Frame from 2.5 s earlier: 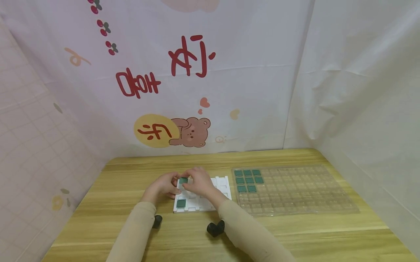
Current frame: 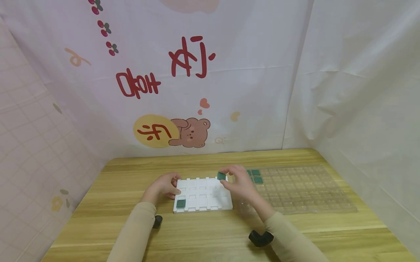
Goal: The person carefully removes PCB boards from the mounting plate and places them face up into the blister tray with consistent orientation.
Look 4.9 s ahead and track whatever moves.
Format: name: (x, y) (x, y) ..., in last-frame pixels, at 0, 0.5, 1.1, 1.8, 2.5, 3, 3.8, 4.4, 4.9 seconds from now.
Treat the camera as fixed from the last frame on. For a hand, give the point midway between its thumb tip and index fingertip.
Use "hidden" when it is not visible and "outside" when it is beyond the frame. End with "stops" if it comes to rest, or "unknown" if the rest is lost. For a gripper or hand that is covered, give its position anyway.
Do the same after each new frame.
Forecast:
small green square PCB: (222, 176) (234, 175) (247, 176) (258, 180) (261, 186) stops
right hand: (221, 178) (234, 176) (247, 178) (257, 182) (262, 188) (262, 189) (262, 189) (261, 186) (258, 184)

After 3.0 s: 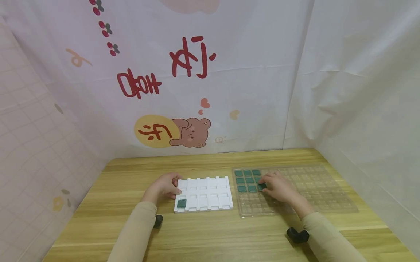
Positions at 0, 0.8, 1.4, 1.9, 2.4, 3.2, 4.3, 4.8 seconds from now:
right hand: (263, 189) (262, 189) (262, 186) (258, 183) (251, 181) (233, 182) (203, 194) (191, 198)

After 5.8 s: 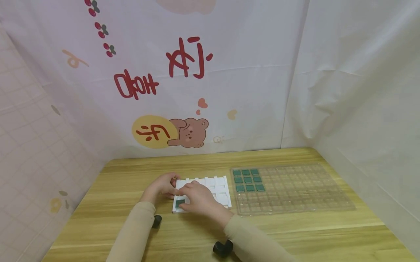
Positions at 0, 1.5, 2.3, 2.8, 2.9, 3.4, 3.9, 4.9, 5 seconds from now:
small green square PCB: (180, 204) (180, 203) (180, 203) (180, 203) (180, 204) (180, 203) (181, 201) (198, 195) (201, 194)
right hand: (179, 202) (179, 207) (180, 207) (179, 206) (179, 206) (179, 205) (180, 204) (197, 198) (200, 198)

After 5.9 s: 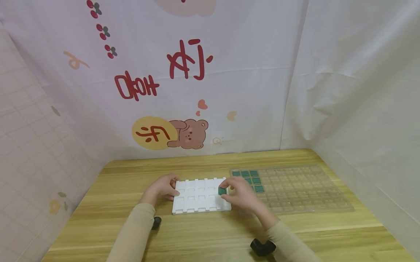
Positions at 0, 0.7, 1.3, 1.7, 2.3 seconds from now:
small green square PCB: (222, 191) (235, 189) (237, 191) (241, 194) (242, 196)
right hand: (222, 194) (234, 192) (237, 194) (241, 197) (243, 199)

